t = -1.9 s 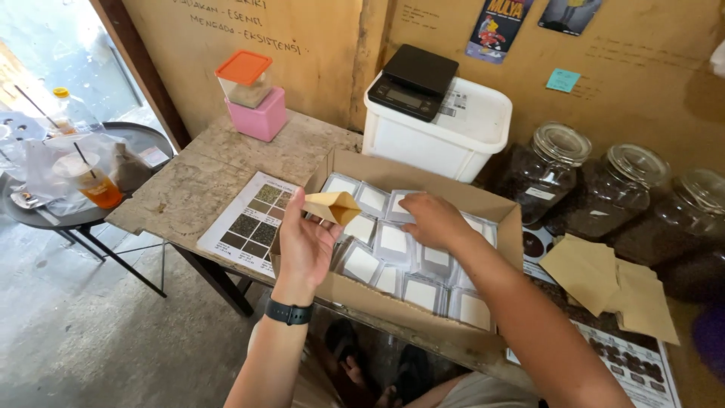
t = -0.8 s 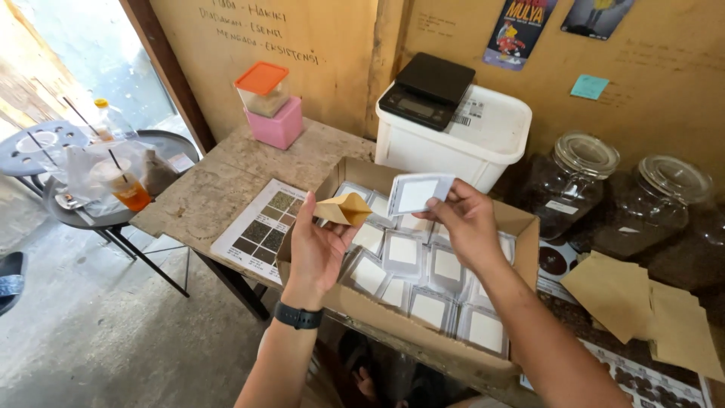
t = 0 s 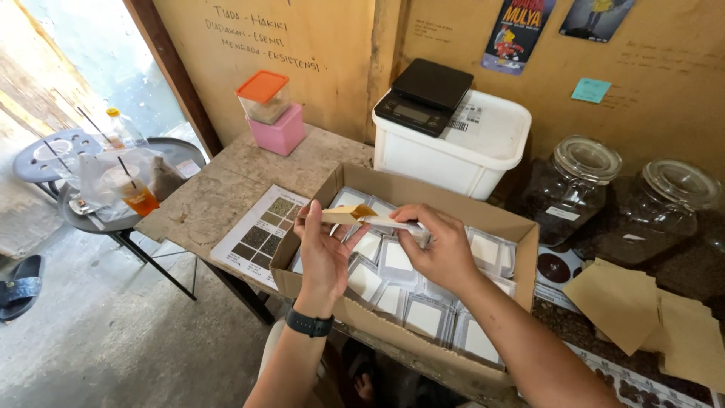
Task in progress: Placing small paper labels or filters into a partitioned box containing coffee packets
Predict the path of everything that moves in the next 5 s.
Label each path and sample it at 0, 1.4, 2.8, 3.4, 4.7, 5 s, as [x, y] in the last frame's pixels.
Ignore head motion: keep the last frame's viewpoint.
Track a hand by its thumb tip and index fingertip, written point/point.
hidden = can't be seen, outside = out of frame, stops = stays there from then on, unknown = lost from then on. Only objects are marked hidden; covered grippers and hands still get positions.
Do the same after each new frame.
kraft paper envelope: [343, 214] [353, 217] [349, 220] [353, 225] [353, 228] [379, 219]
left hand: [310, 205]/[308, 212] [336, 206]/[319, 202] [331, 206]/[340, 201] [333, 210]/[342, 199] [345, 225]/[341, 201] [345, 209]/[358, 201]
right hand: [398, 226]/[395, 219] [391, 227]/[384, 223] [372, 260]/[371, 237] [374, 263]/[375, 248] [385, 255]/[380, 253] [412, 228]/[401, 227]

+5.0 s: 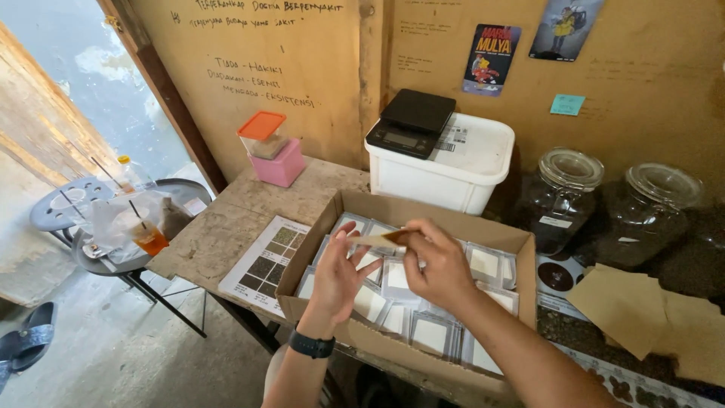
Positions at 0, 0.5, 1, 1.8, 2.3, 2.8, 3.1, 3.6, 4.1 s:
kraft paper envelope: [376, 240] [397, 242] [388, 259] [388, 274] [394, 280] [404, 240] [409, 223] [395, 232] [394, 224]
left hand: [343, 233]/[355, 225] [400, 267]/[391, 247] [395, 249]/[387, 247] [393, 248]/[388, 253] [391, 251]/[389, 263] [395, 262]/[398, 267] [389, 269]/[394, 270] [390, 261]/[391, 271] [384, 257]/[385, 277]
right hand: [408, 246]/[397, 246] [428, 226]/[431, 192] [392, 251]/[393, 252] [400, 256]/[407, 271] [397, 247]/[404, 265] [413, 224]/[409, 233] [416, 218]/[415, 227] [402, 239]/[405, 247] [400, 250]/[405, 267]

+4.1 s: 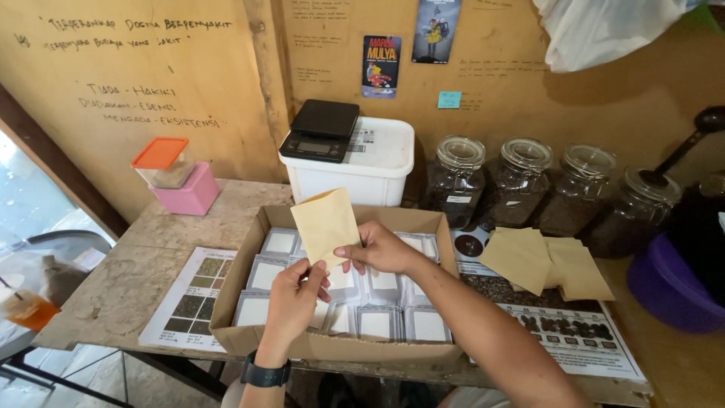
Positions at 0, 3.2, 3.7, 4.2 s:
kraft paper envelope: [326, 228] outside outside hidden
right hand: [336, 252]/[344, 267] outside outside outside

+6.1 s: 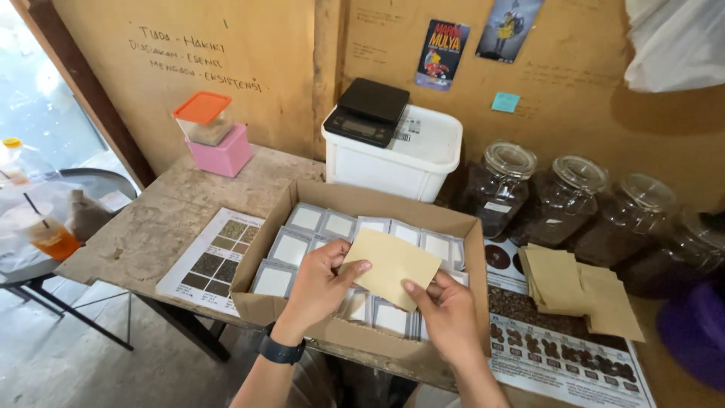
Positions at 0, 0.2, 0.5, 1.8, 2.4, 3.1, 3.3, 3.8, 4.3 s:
kraft paper envelope: [392, 267] [394, 263] [388, 274] [385, 281] [383, 286] [387, 287] [384, 272] [379, 283] [366, 286]
left hand: [367, 260]/[351, 271] [368, 259]/[358, 247] [375, 261]/[368, 261] [406, 296]/[400, 300] [403, 297]/[397, 303] [396, 298]/[393, 308] [397, 302]/[393, 310] [389, 311]/[384, 323] [388, 321]/[386, 327]
right hand: [405, 285]/[407, 269] [411, 281]/[414, 264] [404, 289]/[401, 278] [404, 307]/[395, 290] [402, 312]/[393, 294] [400, 307]/[404, 291] [402, 306]/[404, 297] [410, 318]/[407, 314] [405, 348]/[398, 333]

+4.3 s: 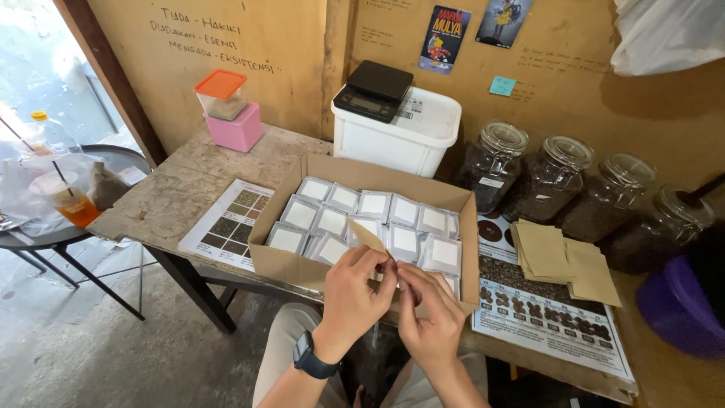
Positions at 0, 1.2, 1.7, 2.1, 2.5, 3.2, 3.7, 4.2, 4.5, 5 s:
kraft paper envelope: [370, 240] [370, 249] [395, 254] [381, 252] [356, 256] [329, 253] [327, 264] [362, 262] [384, 270] [379, 274]
left hand: [390, 264]/[388, 270] [394, 273]/[390, 276] [407, 289]/[404, 289] [369, 263]/[363, 234] [342, 250]/[331, 217] [327, 247]/[309, 213] [311, 248]/[304, 216] [315, 253]/[332, 236] [333, 259]/[351, 269] [326, 259]/[344, 264]
right hand: [404, 282]/[399, 270] [402, 312]/[404, 272] [401, 306]/[399, 256] [390, 319]/[387, 257] [370, 319]/[365, 259] [332, 328]/[341, 255] [330, 336]/[336, 263] [377, 285]/[372, 260] [412, 273]/[402, 257] [416, 277]/[396, 269]

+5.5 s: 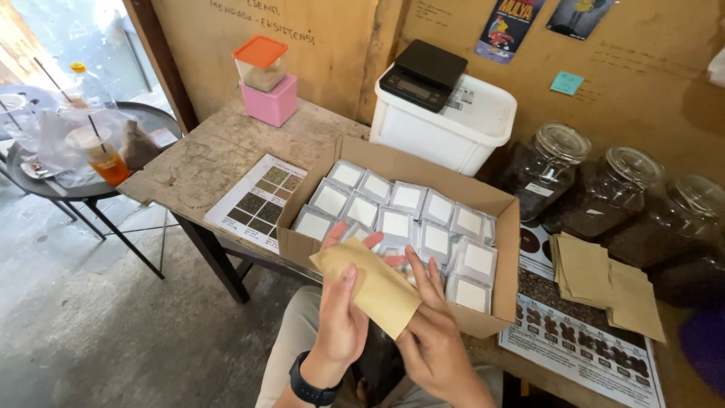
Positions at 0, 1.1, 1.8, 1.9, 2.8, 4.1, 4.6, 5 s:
kraft paper envelope: [369, 286] [360, 298] [287, 260] [277, 261] [254, 248] [340, 184] [337, 191] [341, 190]
white drip coffee filter packet: [346, 175] [346, 175] [346, 175] [346, 175] [338, 180] [393, 212] [386, 224] [383, 225]
left hand: [348, 266]/[344, 225] [354, 278]/[353, 232] [265, 258]/[270, 223] [252, 258]/[259, 223] [227, 249]/[231, 211] [332, 195]/[305, 153] [341, 201]/[317, 152] [346, 188]/[326, 148]
right hand: [394, 322]/[376, 298] [374, 352]/[373, 334] [368, 275]/[354, 256] [363, 239]/[360, 230] [339, 164]/[345, 165] [392, 189]/[388, 187] [383, 198]/[379, 199] [384, 198]/[376, 200]

